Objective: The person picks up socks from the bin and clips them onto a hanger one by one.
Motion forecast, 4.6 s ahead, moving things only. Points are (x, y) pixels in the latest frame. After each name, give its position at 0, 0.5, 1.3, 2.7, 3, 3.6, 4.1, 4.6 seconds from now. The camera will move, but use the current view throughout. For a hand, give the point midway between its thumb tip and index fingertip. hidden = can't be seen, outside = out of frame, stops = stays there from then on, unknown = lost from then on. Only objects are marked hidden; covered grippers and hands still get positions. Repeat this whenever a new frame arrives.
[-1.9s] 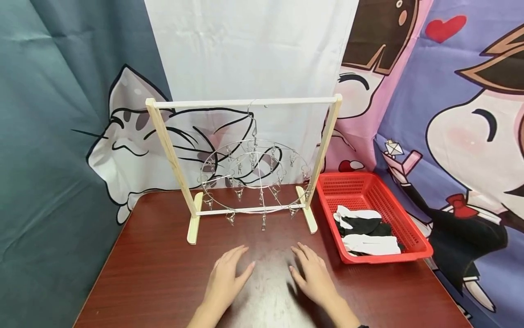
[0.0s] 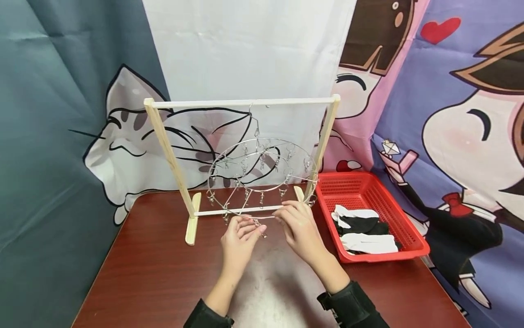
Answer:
round metal clip hanger: (262, 175) (255, 177) (245, 174) (251, 175) (251, 175) (253, 177) (258, 179) (252, 175)
white sock: (368, 243) (368, 243) (369, 242) (256, 246) (247, 250) (198, 228) stops
left hand: (252, 222) (254, 222) (250, 227) (247, 222) (241, 220) (243, 229) (244, 231) (241, 225)
right hand: (268, 217) (263, 216) (342, 237) (258, 232) (273, 220) (265, 218) (255, 224) (289, 210)

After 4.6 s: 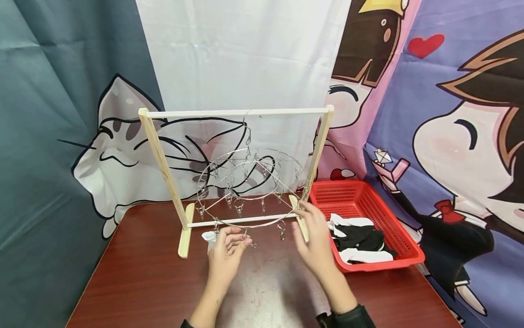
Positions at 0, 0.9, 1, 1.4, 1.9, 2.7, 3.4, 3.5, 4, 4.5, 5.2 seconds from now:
black sock: (355, 235) (343, 231) (344, 226) (306, 229) (268, 263) (263, 262) (214, 247) (209, 248) (201, 234) stops
left hand: (240, 236) (241, 240) (241, 240) (242, 239) (242, 240) (244, 242) (221, 233) (214, 232) (228, 238) stops
right hand: (288, 219) (339, 227) (341, 220) (299, 226) (260, 251) (260, 250) (294, 215) (294, 213) (279, 226) (269, 233) (267, 233)

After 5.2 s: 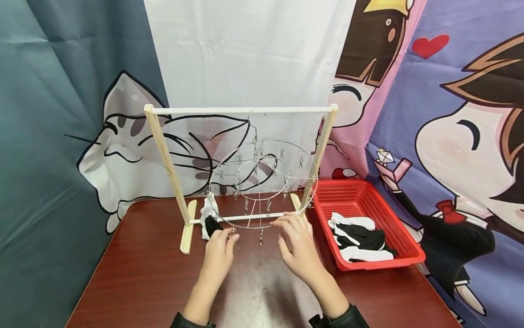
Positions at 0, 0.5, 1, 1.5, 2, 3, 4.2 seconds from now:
round metal clip hanger: (261, 180) (253, 180) (246, 181) (251, 182) (248, 181) (251, 181) (252, 185)
white sock: (367, 254) (367, 254) (352, 238) (341, 225) (263, 265) (233, 257) (209, 239)
left hand: (230, 233) (236, 240) (231, 240) (228, 237) (241, 235) (221, 227) (240, 236)
right hand: (270, 230) (318, 219) unknown

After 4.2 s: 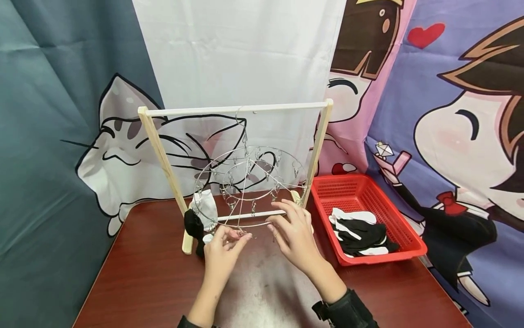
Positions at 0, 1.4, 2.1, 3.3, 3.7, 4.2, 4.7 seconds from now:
white sock: (355, 216) hidden (316, 221) (246, 254) (245, 261) (222, 254) (206, 240)
left hand: (239, 235) (236, 240) (235, 240) (240, 237) (241, 237) (216, 231) (214, 232)

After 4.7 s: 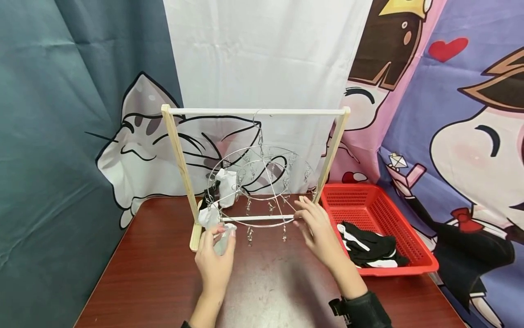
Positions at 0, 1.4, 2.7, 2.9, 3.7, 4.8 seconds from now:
black sock: (371, 242) (371, 242) (364, 235) (364, 235) (282, 262) (268, 260)
left hand: (225, 232) (238, 233) (242, 244) (242, 244) (254, 241) (241, 233)
right hand: (288, 222) (275, 229) unknown

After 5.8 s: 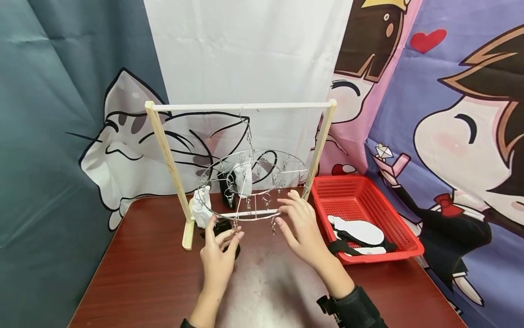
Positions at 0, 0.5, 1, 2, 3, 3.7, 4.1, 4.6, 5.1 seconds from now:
left hand: (222, 224) (232, 231) (234, 230) (240, 233) (231, 234) (229, 234) stops
right hand: (271, 216) (272, 212) (273, 210) (276, 211) (264, 221) (263, 222) (275, 213) (337, 238) (342, 241)

